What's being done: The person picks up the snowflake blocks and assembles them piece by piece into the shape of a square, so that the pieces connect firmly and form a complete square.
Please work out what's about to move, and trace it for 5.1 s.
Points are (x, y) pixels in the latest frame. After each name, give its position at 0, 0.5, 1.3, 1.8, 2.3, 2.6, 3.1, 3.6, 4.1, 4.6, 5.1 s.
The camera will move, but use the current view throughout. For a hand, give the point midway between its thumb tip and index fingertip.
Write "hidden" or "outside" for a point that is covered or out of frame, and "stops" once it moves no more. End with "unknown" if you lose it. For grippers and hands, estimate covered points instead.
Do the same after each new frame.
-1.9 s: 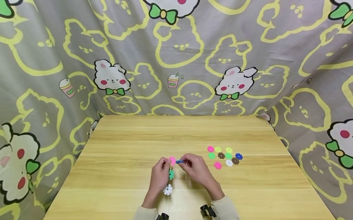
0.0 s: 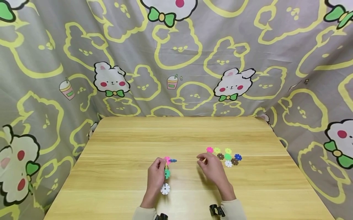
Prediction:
pink snowflake block: hidden hidden (218, 166) (219, 167) (218, 163) (215, 160) (205, 159) (190, 160) (183, 161) stops
right hand: (198, 162) (211, 163) (217, 167) (218, 168) (216, 163) (213, 160) (204, 159) (190, 161) (183, 161) stops

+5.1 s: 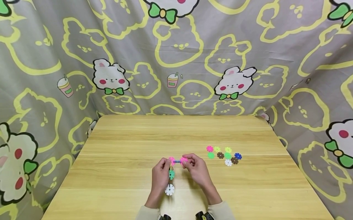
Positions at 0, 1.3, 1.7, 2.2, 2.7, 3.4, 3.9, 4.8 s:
multicolored snowflake block chain: (172, 175) (168, 167) (166, 167) stops
blue snowflake block: (177, 162) (173, 161) (171, 163) stops
pink snowflake block: (184, 161) (180, 161) (178, 161) stops
white snowflake block: (228, 163) (228, 163) (228, 163) (228, 163) (228, 162) (228, 162) (228, 162) (219, 158)
left hand: (171, 163) (176, 158) stops
right hand: (183, 161) (181, 161) (180, 162) (202, 157) (223, 159) (227, 162) (229, 163) (218, 158)

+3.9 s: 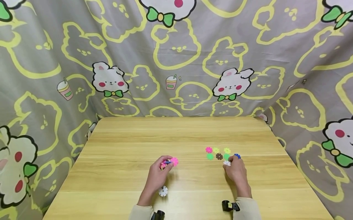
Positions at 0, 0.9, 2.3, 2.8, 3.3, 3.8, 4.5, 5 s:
white snowflake block: (227, 163) (218, 159) (186, 162) (184, 162) (184, 163) (183, 161) stops
right hand: (228, 164) (217, 159) (184, 165) (184, 166) (183, 166) (184, 163) (209, 160) (221, 159)

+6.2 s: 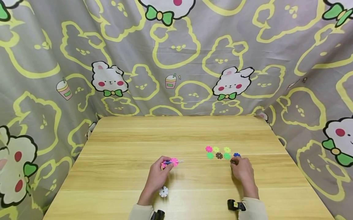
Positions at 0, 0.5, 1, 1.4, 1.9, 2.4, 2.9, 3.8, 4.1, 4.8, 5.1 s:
multicolored snowflake block chain: (163, 167) (163, 168) (162, 168) (163, 167) (163, 168) (163, 168) (164, 168) (164, 169) (165, 169) (171, 175) (176, 181)
blue snowflake block: (168, 163) (168, 163) (167, 163) (168, 163) (168, 163) (169, 163) (169, 163) (169, 164) (170, 164) (172, 164) (175, 174)
brown snowflake block: (234, 161) (235, 162) (233, 162) (218, 159) (203, 160) (190, 161) (188, 161) (187, 162) (187, 162) (187, 156) (184, 156)
right hand: (233, 163) (235, 164) (233, 163) (218, 160) (203, 161) (191, 160) (189, 160) (187, 162) (187, 162) (188, 155) (184, 155)

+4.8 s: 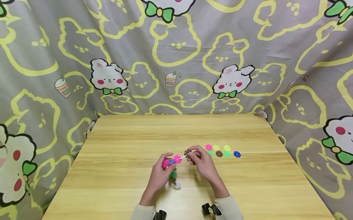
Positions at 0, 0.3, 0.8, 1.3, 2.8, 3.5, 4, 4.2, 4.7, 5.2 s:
multicolored snowflake block chain: (172, 173) (177, 179) (175, 186) (171, 185) (170, 185) (171, 185) (172, 187) stops
blue snowflake block: (172, 162) (175, 173) (173, 180) (166, 177) (166, 178) (167, 178) (167, 179) stops
pink snowflake block: (178, 159) (179, 165) (174, 173) (168, 170) (168, 170) (168, 171) stops
white snowflake block: (183, 156) (182, 160) (176, 165) (166, 163) (166, 162) (167, 163) (168, 164) stops
brown snowflake block: (188, 154) (184, 154) (178, 160) (168, 156) (168, 156) (168, 157) (170, 158) stops
brown snowflake block: (220, 154) (220, 154) (220, 154) hidden (219, 154) (202, 153) (183, 158) (178, 159) stops
left hand: (175, 160) (176, 160) (177, 162) (167, 159) (167, 158) (168, 159) (169, 160) stops
right hand: (188, 153) (184, 153) (176, 157) (199, 152) (221, 157) (202, 155) (184, 160) (179, 162) (176, 162) (176, 163)

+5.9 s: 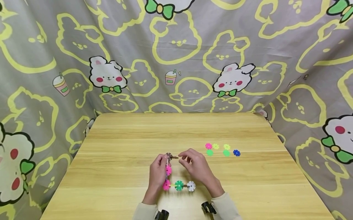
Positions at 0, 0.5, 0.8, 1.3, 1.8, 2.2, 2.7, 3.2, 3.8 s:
green snowflake block: (226, 153) (226, 153) (226, 153) (226, 153) (227, 154) (227, 155) (225, 155) (209, 154) (193, 155)
right hand: (180, 160) (203, 152) (217, 151) (226, 153) (228, 155) (228, 158) (225, 156) (208, 154) (192, 155)

